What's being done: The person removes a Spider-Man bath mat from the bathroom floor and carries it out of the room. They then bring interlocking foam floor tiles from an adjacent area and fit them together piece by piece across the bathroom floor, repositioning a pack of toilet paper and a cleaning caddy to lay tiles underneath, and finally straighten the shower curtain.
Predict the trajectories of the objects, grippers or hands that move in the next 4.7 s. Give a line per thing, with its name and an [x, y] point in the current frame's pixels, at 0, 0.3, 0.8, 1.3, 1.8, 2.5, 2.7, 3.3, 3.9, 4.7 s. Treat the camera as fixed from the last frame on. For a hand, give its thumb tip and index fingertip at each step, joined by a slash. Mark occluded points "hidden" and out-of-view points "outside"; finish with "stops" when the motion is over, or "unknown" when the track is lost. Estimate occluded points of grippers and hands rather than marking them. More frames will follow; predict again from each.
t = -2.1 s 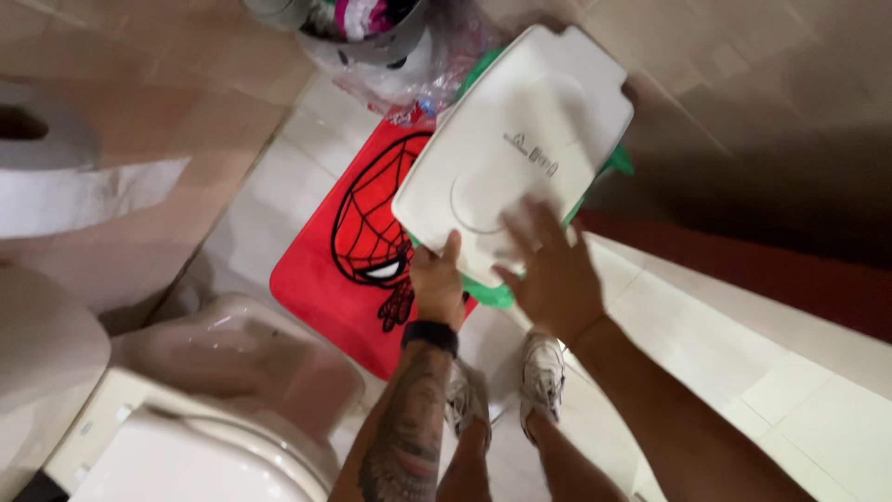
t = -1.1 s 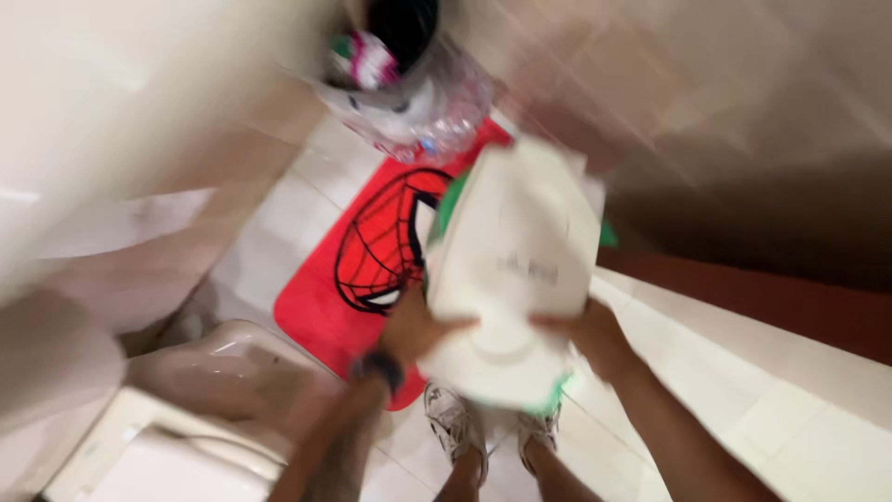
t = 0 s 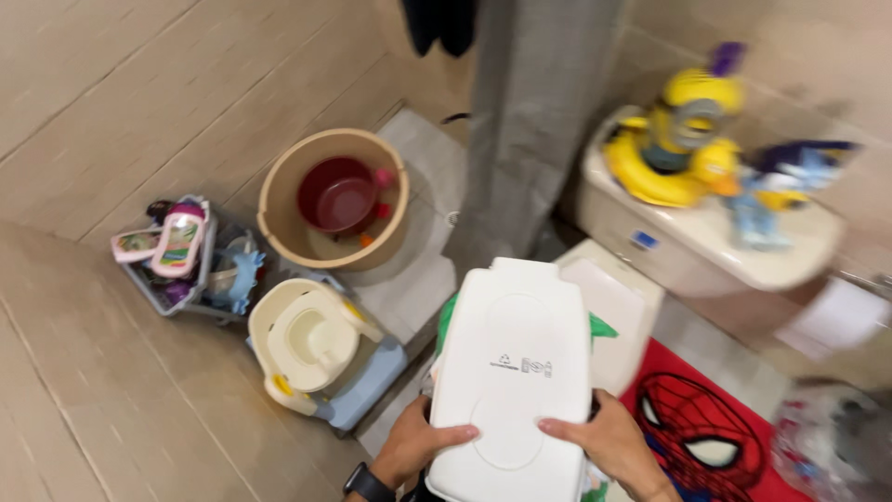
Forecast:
trash bin with white lid and green bag: [513, 379] [445, 308] [420, 271] [410, 268] [400, 259] stops
gray bucket of hair tools: [861, 439] [861, 439] [861, 439] [861, 439] [861, 439] [861, 439] [861, 439] outside [856, 482] [664, 329]
left hand: [473, 427]/[459, 403] [405, 317]/[391, 313] [386, 283]/[378, 273] [387, 279]/[366, 265] [502, 423]/[495, 400] outside/[735, 484] outside/[762, 486] [744, 463]/[742, 451] [803, 471]/[785, 440] [617, 358]/[617, 334]
right hand: [544, 423]/[567, 401] [455, 316]/[475, 314] [404, 271]/[413, 271] [427, 291]/[445, 287] [581, 449]/[593, 440] outside outside outside outside [724, 380]/[717, 361]

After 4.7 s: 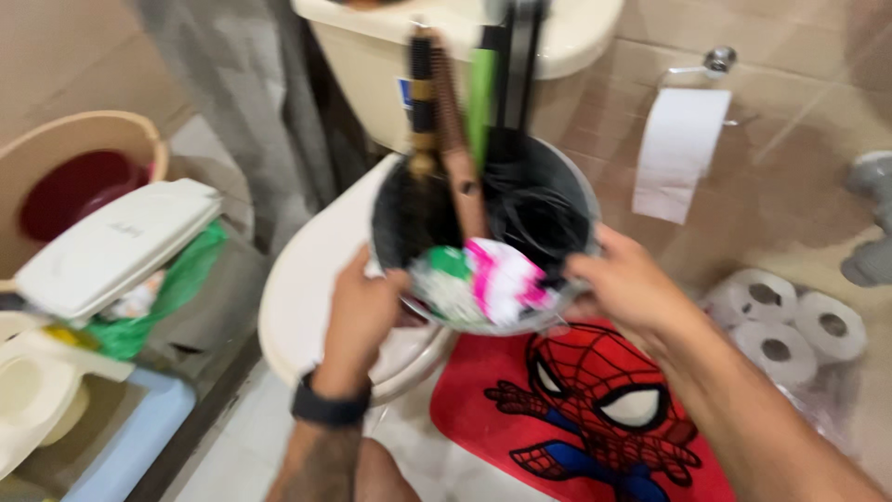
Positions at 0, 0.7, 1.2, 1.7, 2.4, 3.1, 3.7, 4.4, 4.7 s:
gray bucket of hair tools: [484, 234] [402, 260] stops
plastic pack of toilet paper: [783, 342] [783, 342] [783, 342] [791, 352] [644, 293] [330, 93] [309, 124] [329, 146] [329, 146]
left hand: [401, 283]/[401, 248] [287, 295]/[279, 282] [630, 443]/[629, 418] [613, 449]/[609, 425] [623, 283]/[630, 243] [298, 34]/outside [272, 120]/[230, 97] [477, 374]/[465, 351] [499, 416]/[491, 395]
right hand: [569, 270]/[556, 248] [516, 282]/[509, 269] [758, 426]/[812, 425] [808, 372]/[812, 374] [640, 313]/[667, 270] [405, 246]/[431, 201] [446, 194]/[486, 137] [556, 310]/[558, 288] [591, 409]/[593, 384]

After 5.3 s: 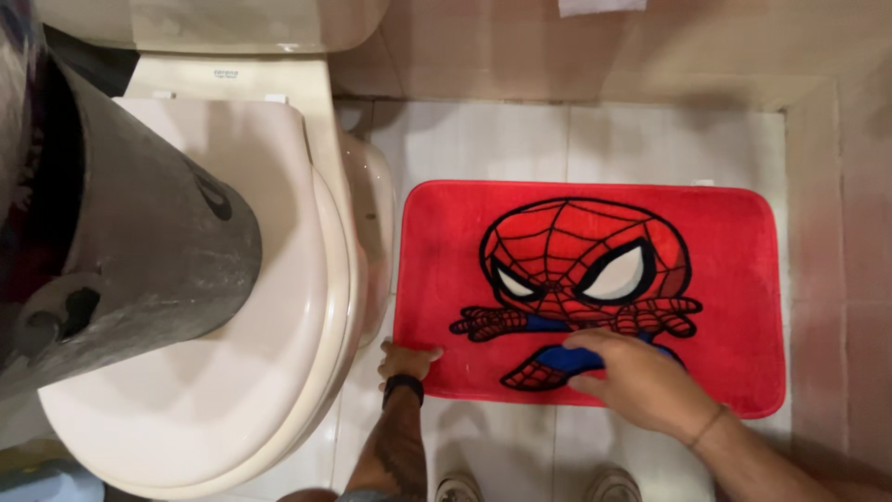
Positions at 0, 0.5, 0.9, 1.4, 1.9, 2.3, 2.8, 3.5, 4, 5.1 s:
red Spider-Man bath mat: [588, 296] [641, 296] [716, 299] outside hidden hidden hidden hidden hidden outside
left hand: [444, 350]/[387, 343] [605, 361]/[596, 324] [585, 398]/[567, 320] outside/[212, 184] unknown
right hand: [571, 385]/[563, 338] [565, 296]/[566, 269] [700, 402]/[671, 313] unknown

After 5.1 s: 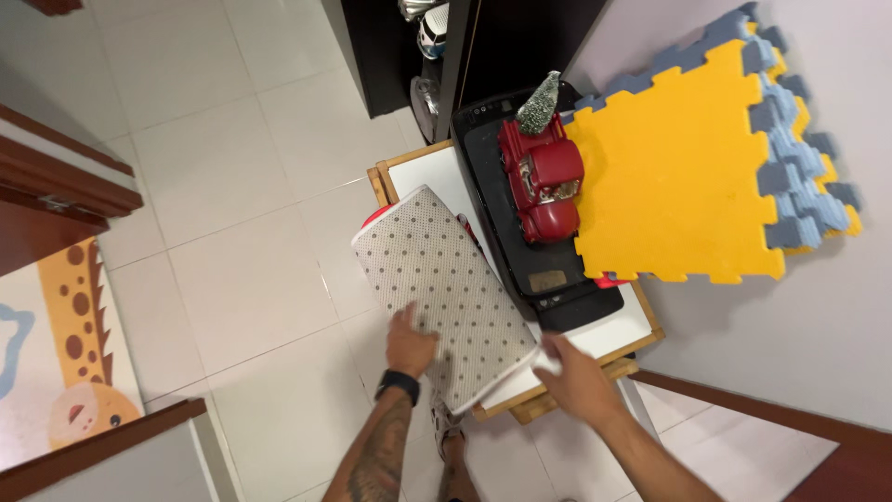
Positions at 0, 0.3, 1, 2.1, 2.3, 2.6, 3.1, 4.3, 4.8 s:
red Spider-Man bath mat: [443, 300] [440, 302] [424, 277] stops
yellow foam floor tile: [669, 174] [669, 174] [684, 172] [639, 175] [644, 170] [641, 168] [639, 166] [723, 211] [829, 471]
dark blue foam floor tile: [764, 153] [764, 153] [764, 153] [712, 145] [725, 136] [721, 140] [719, 131] [869, 150] outside
light blue foam floor tile: [783, 156] [783, 156] [783, 156] [783, 156] [783, 156] [755, 145] [745, 146] outside outside
left hand: [442, 328]/[415, 290] [490, 346]/[484, 307] [733, 278]/[754, 250] [702, 260]/[723, 233] [709, 261]/[725, 233] [709, 262]/[717, 239] [706, 258]/[744, 225] [625, 291]/[566, 259] [724, 446]/[721, 396]
right hand: [537, 370]/[548, 341] [562, 399]/[565, 370] [751, 303]/[773, 276] [755, 269]/[766, 250] [755, 271]/[766, 251] [742, 276]/[770, 240] [757, 273]/[765, 253] [818, 282]/[857, 242] outside

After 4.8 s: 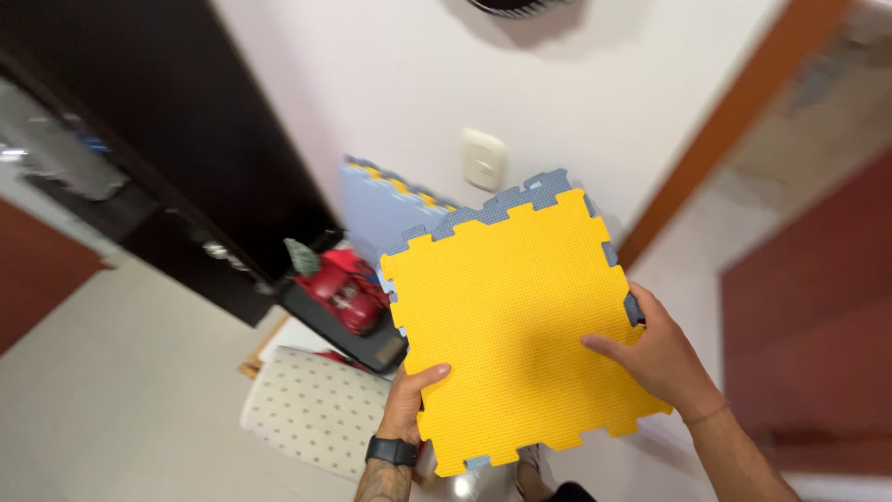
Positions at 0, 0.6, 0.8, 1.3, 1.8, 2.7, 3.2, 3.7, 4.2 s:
yellow foam floor tile: [519, 335] [734, 422] [808, 399] [818, 314] [789, 204] [750, 184] [740, 198] [723, 208] [729, 196]
dark blue foam floor tile: [516, 202] [727, 294] [797, 280] [792, 220] [691, 204] [694, 126] [666, 137] [645, 170] [662, 183]
light blue foam floor tile: [537, 184] [606, 352] [687, 328] [709, 247] [692, 168] [689, 89] [663, 117] [641, 140] [640, 156]
dark blue foam floor tile: hidden hidden hidden hidden hidden hidden [643, 130] [621, 145] [620, 162]
left hand: [444, 365]/[447, 339] [589, 378]/[598, 367] [655, 359]/[667, 368] [685, 299]/[687, 302] [680, 219]/[684, 228] [681, 137]/[669, 147] [653, 154]/[638, 151] [632, 166]/[622, 163] [631, 160]/[630, 169]
right hand: [588, 339]/[614, 285] [806, 402]/[802, 401] [876, 405]/[873, 392] [864, 329]/[852, 329] [832, 226]/[824, 228] [803, 207]/[795, 216] [763, 223]/[771, 229] [747, 220]/[772, 227] [680, 203]/[680, 212]

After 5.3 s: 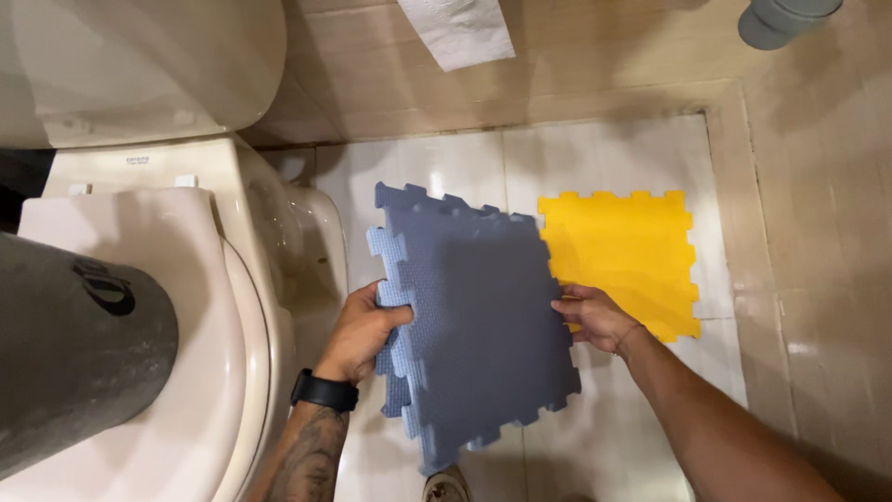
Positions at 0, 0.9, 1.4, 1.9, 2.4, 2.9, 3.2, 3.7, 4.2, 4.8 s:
yellow foam floor tile: [620, 265] [620, 265] [620, 265] [620, 265] [616, 269] [588, 279] [600, 268] [582, 287] [576, 275] [571, 276]
dark blue foam floor tile: [481, 321] [464, 296] [455, 283] [450, 282] [452, 282] [427, 274] [429, 274] [430, 278] stops
light blue foam floor tile: [397, 314] [473, 277] [814, 221] [783, 274] stops
dark blue foam floor tile: [393, 383] [409, 160] [860, 71] [791, 164] stops
left hand: [409, 314]/[416, 291] [409, 282]/[403, 256] [567, 297]/[551, 285] [512, 314]/[497, 305] [496, 359]/[476, 324] [520, 363]/[517, 323] [489, 341]/[470, 310] [480, 356]/[474, 318] [511, 348]/[503, 300] [507, 291]/[504, 252]
right hand: [549, 298]/[544, 290] [559, 264]/[561, 255] [850, 256]/outside [804, 281]/[806, 257] [649, 311]/[667, 298] [621, 314]/[641, 314] [657, 302]/[659, 290] [635, 316]/[643, 306] [637, 307]/[663, 296] [567, 363]/[570, 318]

